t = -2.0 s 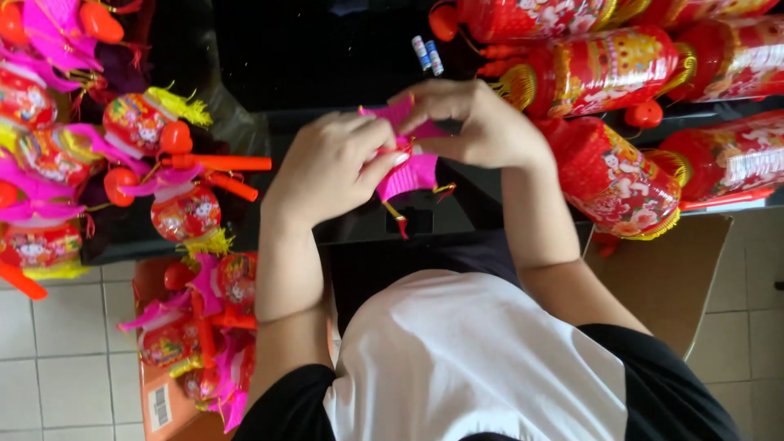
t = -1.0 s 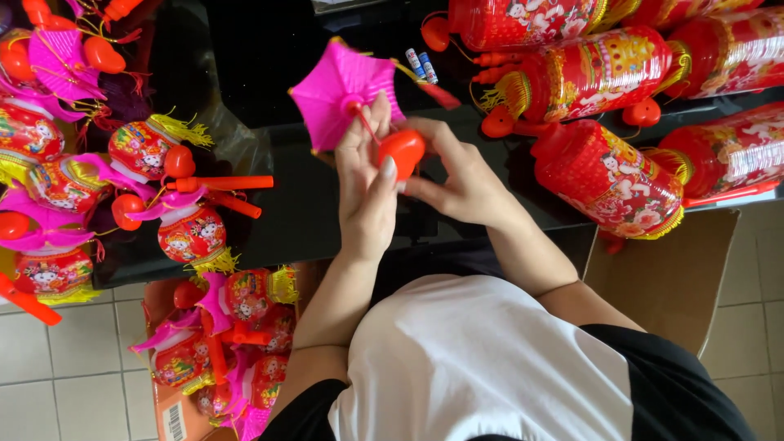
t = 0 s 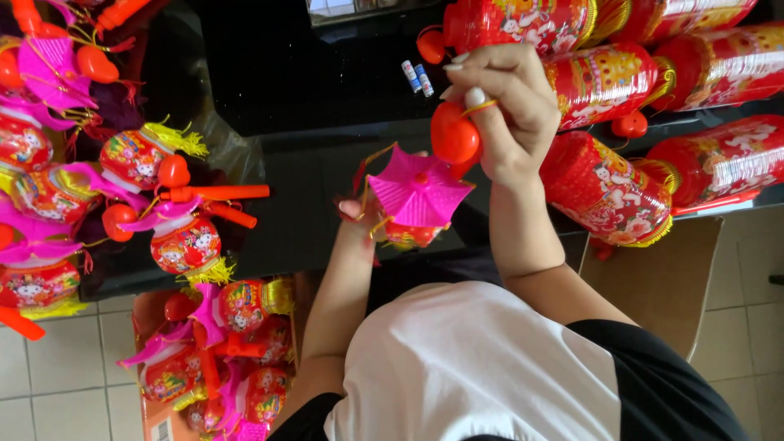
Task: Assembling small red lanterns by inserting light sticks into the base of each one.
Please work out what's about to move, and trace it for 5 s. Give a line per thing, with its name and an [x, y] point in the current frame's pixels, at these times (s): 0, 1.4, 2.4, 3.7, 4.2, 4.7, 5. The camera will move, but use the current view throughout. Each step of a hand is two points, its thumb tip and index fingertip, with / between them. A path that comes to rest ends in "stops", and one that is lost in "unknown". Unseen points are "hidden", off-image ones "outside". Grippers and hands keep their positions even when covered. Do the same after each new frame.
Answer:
small red lantern with pink roof and yellow tassel: [416, 202] [369, 87] [351, 96] [349, 98] [369, 106] [355, 104] [373, 120]
left hand: [377, 199]/[423, 142] [389, 164]/[358, 89] [361, 143]/[342, 100] [343, 139]/[342, 103] [361, 151]/[359, 113] [336, 153]/[345, 127] [332, 153]/[341, 146]
right hand: [475, 88]/[452, 74] [393, 135]/[401, 79] [400, 129]/[407, 132] [414, 118]/[406, 124] [412, 115]/[413, 115] [418, 116]/[411, 105] [413, 117]/[408, 112]

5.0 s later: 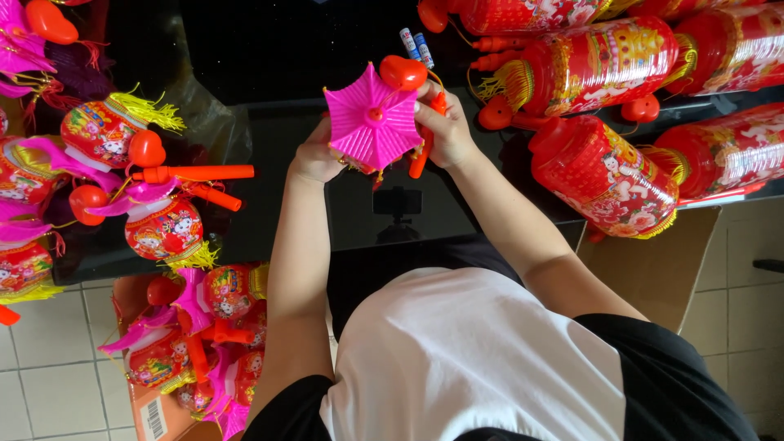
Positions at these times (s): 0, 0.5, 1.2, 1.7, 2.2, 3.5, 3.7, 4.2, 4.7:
small red lantern with pink roof and yellow tassel: [371, 125] [323, 122] [301, 134] [263, 140] stops
red-orange plastic handle tube: [425, 138] [433, 127] [435, 123] [431, 122] [414, 109] [401, 86] [405, 85] [396, 79] [389, 82]
left hand: [324, 141]/[334, 134] [288, 126]/[316, 108] [300, 134]/[276, 125] [410, 90]/[408, 64] [393, 87]/[399, 65] [366, 72]/[368, 58] [365, 73]/[367, 59] [359, 66]/[362, 55] [358, 64]/[360, 55]
right hand: [413, 106]/[408, 99] [418, 98]/[411, 80] [421, 103]/[401, 82] [419, 96]/[403, 93] [408, 94]/[406, 117] [423, 78]/[416, 93] [418, 82]/[423, 104] [427, 72]/[426, 97] [413, 82]/[404, 95]

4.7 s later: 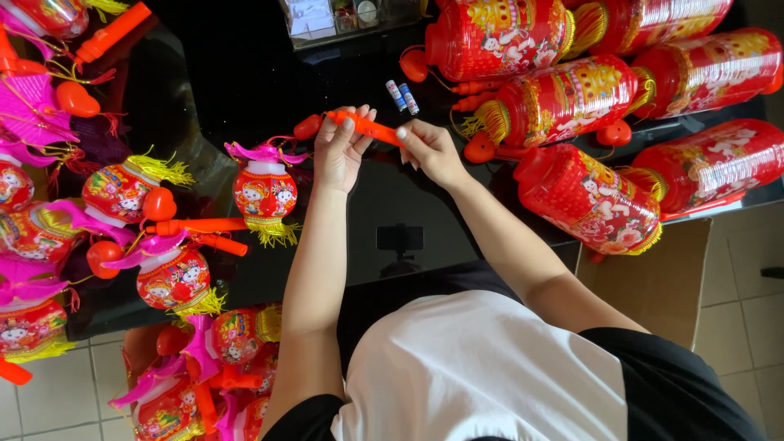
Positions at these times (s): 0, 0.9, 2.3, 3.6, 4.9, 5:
red-orange plastic handle tube: [380, 131] [382, 143] [368, 143] stops
left hand: [351, 117]/[352, 110] [360, 119]/[358, 114] [376, 127]/[363, 132] [382, 133]/[366, 137] stops
right hand: [401, 129]/[394, 141] [385, 159]/[384, 146] [392, 99]/[394, 77] [414, 83]/[412, 78] [399, 101]/[397, 93] [397, 106]/[401, 82]

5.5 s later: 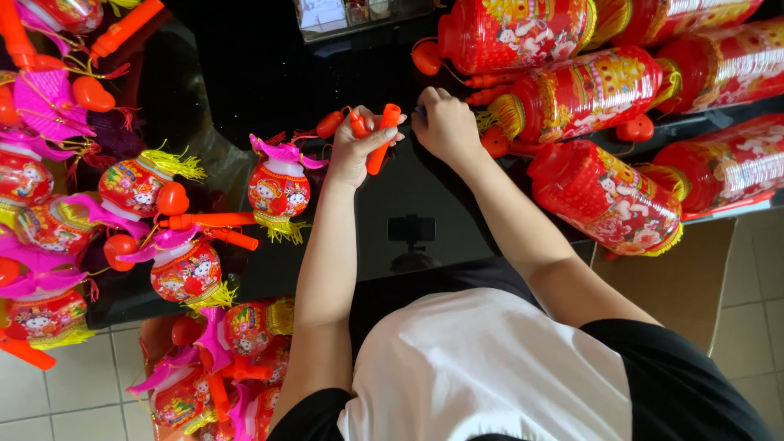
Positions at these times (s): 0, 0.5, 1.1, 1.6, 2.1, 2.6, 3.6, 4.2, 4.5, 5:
red-orange plastic handle tube: [383, 138] [383, 139] [385, 142] [364, 115] [389, 134] [395, 131] [393, 126] [397, 130] [393, 124] [398, 132]
small blue and white battery: [420, 111] [419, 86] [400, 107] [359, 91] [369, 116] hidden hidden hidden hidden hidden
left hand: [399, 131]/[372, 131] [392, 133]/[370, 133] [395, 136]/[371, 134] [376, 106]/[354, 120] [353, 107]/[362, 106] [369, 109]/[362, 104] [380, 115]/[373, 93] [379, 117]/[377, 103] [381, 116]/[378, 94] [385, 122]/[380, 105]
right hand: [416, 111]/[423, 103] [426, 87]/[427, 77] [406, 100]/[397, 69] [371, 140]/[375, 97] [404, 150]/[388, 133] [391, 140]/[394, 120] [400, 134]/[393, 131] [396, 142]/[399, 130] [402, 132]/[393, 120] [395, 143]/[396, 130]

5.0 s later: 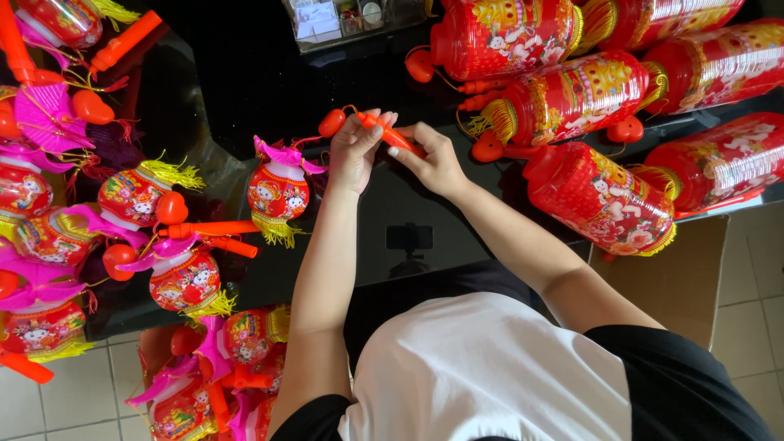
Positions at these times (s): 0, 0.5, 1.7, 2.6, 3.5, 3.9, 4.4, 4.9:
small red lantern with pink roof and yellow tassel: [278, 191] [278, 191] [278, 191] [333, 155] [382, 175] [385, 174] [416, 205] [427, 239]
red-orange plastic handle tube: [394, 138] [390, 137] [404, 151] [421, 127] [423, 158] [419, 160] [450, 169] [450, 199]
left hand: [382, 129]/[377, 112] [385, 131]/[380, 112] [390, 139]/[397, 116] [339, 140]/[288, 100] [343, 166]/[367, 146] [358, 175]/[367, 138] [407, 209]/[379, 154] [412, 248]/[404, 229]
right hand: [392, 149]/[393, 136] [398, 143]/[398, 139] [413, 131]/[401, 169] [428, 111]/[410, 140] [424, 130]/[407, 151] [418, 129]/[406, 145] [437, 179]/[427, 166] [478, 242]/[446, 225]

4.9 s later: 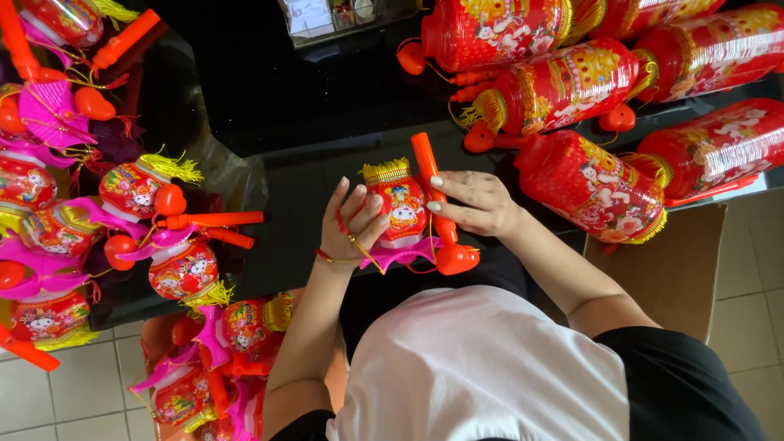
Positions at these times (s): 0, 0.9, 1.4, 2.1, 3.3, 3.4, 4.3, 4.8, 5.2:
small red lantern with pink roof and yellow tassel: [396, 213] [313, 158] [276, 141] [276, 141] [276, 141] [276, 141] [276, 141] [276, 141] [266, 136]
red-orange plastic handle tube: [432, 184] [415, 143] [413, 140] [396, 131] [392, 125] [392, 122] [392, 124] [371, 155] [385, 124]
small blue and white battery: hidden hidden hidden hidden hidden hidden hidden [346, 126] [361, 150]
left hand: [400, 235]/[391, 216] [352, 170]/[339, 165] [403, 120]/[415, 104] [372, 121]/[376, 106] [350, 111]/[360, 99] [349, 110]/[360, 99] [347, 108]/[356, 96] [332, 106]/[346, 95] [351, 104]/[370, 106]
right hand: [460, 225]/[430, 210] [409, 116]/[404, 137] [413, 120]/[415, 151] [393, 140]/[391, 125] [409, 127]/[415, 134] [408, 128]/[415, 132] [403, 135]/[413, 128] [384, 175]/[381, 169] [383, 117]/[386, 98]

